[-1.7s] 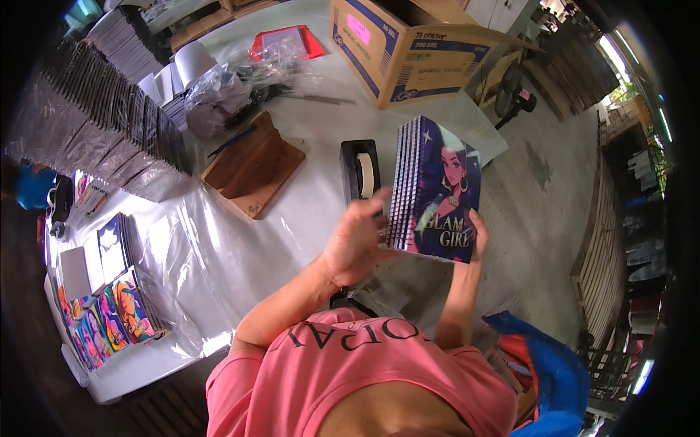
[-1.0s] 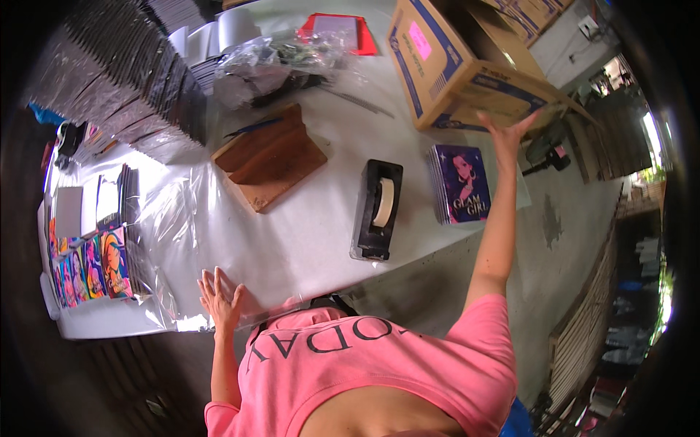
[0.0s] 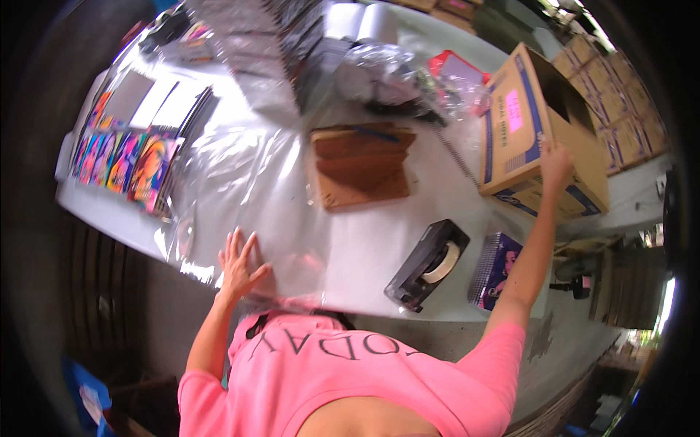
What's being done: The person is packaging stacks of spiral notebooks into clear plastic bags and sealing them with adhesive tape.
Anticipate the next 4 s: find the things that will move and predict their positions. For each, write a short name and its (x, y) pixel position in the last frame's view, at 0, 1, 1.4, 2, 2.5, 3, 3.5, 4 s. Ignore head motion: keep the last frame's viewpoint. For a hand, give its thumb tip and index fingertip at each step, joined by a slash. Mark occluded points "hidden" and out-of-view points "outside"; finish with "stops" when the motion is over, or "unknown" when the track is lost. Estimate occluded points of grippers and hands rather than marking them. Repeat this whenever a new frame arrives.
wooden stand: (362, 165) (362, 165) (362, 165) (362, 165) (378, 160) (396, 150) (362, 173) (362, 170)
clear plastic wrapping sheet: (246, 213) (202, 209) (206, 197) (236, 201) (247, 203) (248, 208) (247, 210) (249, 201)
left hand: (270, 268)/(253, 236) (220, 229)/(215, 202) (249, 228)/(255, 198) (238, 204)/(230, 173) (296, 230)/(303, 190) (325, 230)/(336, 187) (268, 176)/(259, 149) (228, 168)/(222, 151)

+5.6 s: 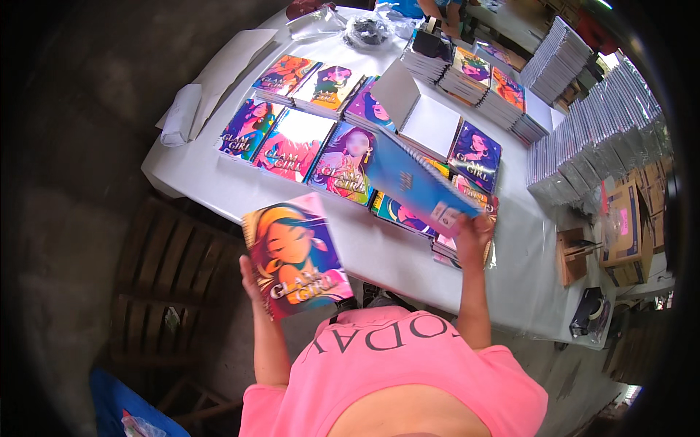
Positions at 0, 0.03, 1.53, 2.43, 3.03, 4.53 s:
stack of colorful spiral notebooks: (297, 257) (307, 255) (215, 202) (198, 175) (226, 169) (266, 165)
left hand: (239, 256)/(270, 235) (243, 252)/(278, 228) (185, 207)/(204, 189) (167, 187)/(188, 174) (196, 168)/(215, 157) (233, 159)/(255, 150)
right hand: (450, 218)/(450, 210) (450, 217)/(449, 208) (288, 161)/(293, 148) (203, 153)/(187, 141) (276, 91)/(279, 83) (404, 129)/(406, 123)

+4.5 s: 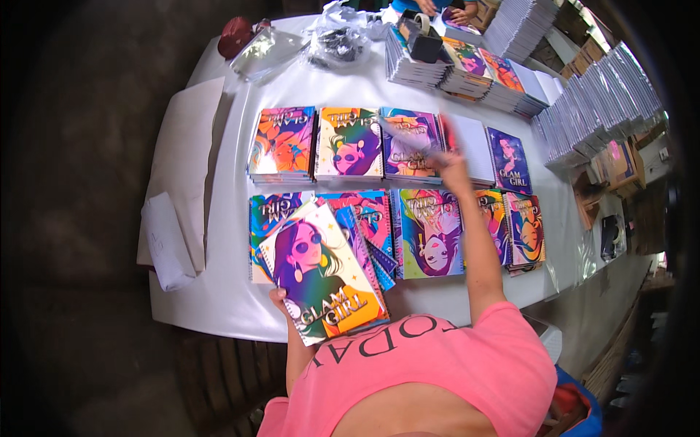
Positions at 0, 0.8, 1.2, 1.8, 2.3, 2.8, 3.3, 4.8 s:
stack of colorful spiral notebooks: (326, 273) (363, 240) (390, 235) (462, 244) (520, 249) (579, 249) (590, 249) (564, 234)
left hand: (285, 287)/(298, 259) (330, 260)/(344, 229) (355, 261)/(359, 233) (430, 272)/(435, 237) unknown
right hand: (439, 162)/(436, 152) (423, 248)/(413, 214) (478, 185)/(478, 167) (507, 185)/(507, 169) (544, 215)/(545, 211) (581, 265)/(589, 267) (597, 260)/(598, 227) (573, 237)/(564, 232)

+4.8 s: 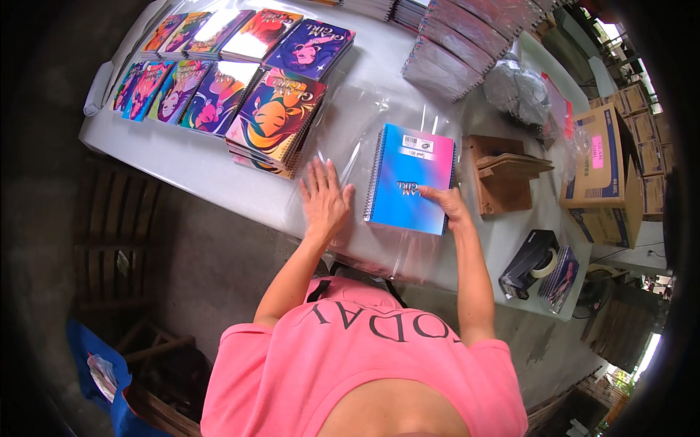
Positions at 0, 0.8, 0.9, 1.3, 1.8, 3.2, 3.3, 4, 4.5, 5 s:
clear plastic wrapping sheet: (377, 180) (379, 179) (378, 179) (380, 182) (389, 182) (389, 182) (389, 182) (391, 177) (395, 173) (403, 178)
left hand: (351, 182)/(330, 158) (321, 152)/(316, 151) (319, 154)/(318, 148) (337, 154)/(319, 120) (355, 176)/(364, 119) (387, 195)/(402, 158) (387, 196)/(400, 159) (400, 194)/(431, 155) (403, 195)/(425, 179) (389, 203)/(418, 175)
right hand: (420, 187)/(421, 182) (416, 186)/(416, 186) (416, 187)/(417, 186) (416, 187)/(416, 186) (423, 187)/(424, 186) (421, 182)/(455, 175) (446, 199)/(471, 203) (446, 199)/(464, 183) (428, 206)/(437, 189) (474, 207)/(489, 193)

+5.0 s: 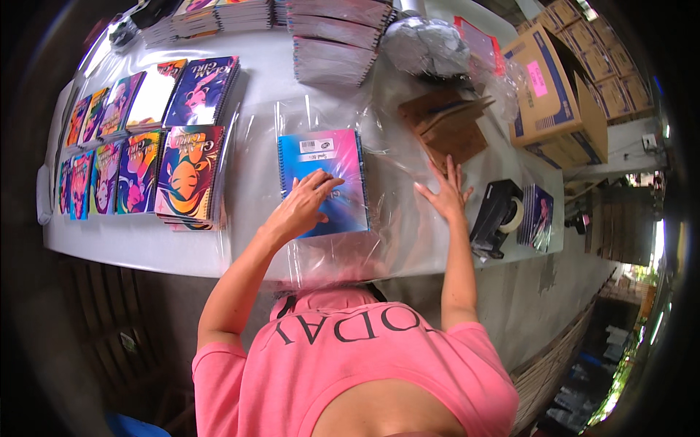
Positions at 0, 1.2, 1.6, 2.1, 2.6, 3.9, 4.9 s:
clear plastic wrapping sheet: (326, 191) (322, 186) (323, 190) (327, 189) (322, 186) (323, 189) (313, 200)
left hand: (322, 220)/(341, 182) (330, 218)/(307, 165) (341, 206)/(323, 150) (317, 192)/(318, 155) (310, 189)/(311, 150) (326, 195)/(318, 150) (305, 225)/(243, 172)
right hand: (417, 186)/(430, 165) (343, 183)/(343, 176) (329, 191)/(312, 167) (341, 282)/(331, 248) (505, 241)/(498, 244) (330, 179)/(353, 167) (336, 225)/(381, 154)

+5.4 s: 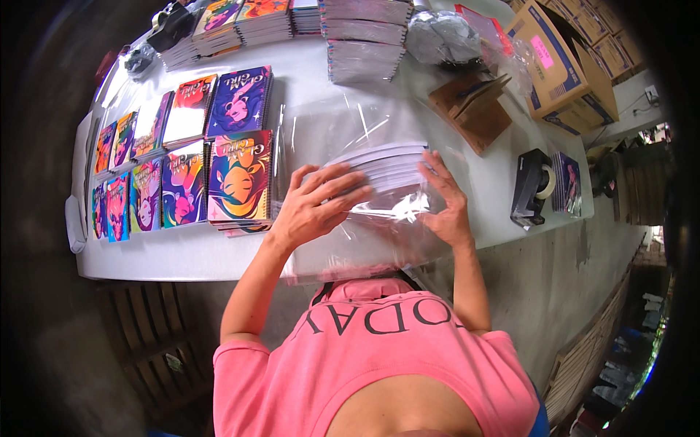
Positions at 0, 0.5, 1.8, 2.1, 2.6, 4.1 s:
left hand: (345, 209)/(368, 185) (347, 214)/(385, 187) (326, 229)/(376, 181) (342, 228)/(394, 189) (349, 221)/(395, 191) (357, 156)/(353, 147)
right hand: (410, 212)/(420, 166) (409, 221)/(412, 167) (531, 233)/(529, 229) (485, 192)/(474, 162) (423, 158)/(415, 93) (381, 154)/(377, 145)

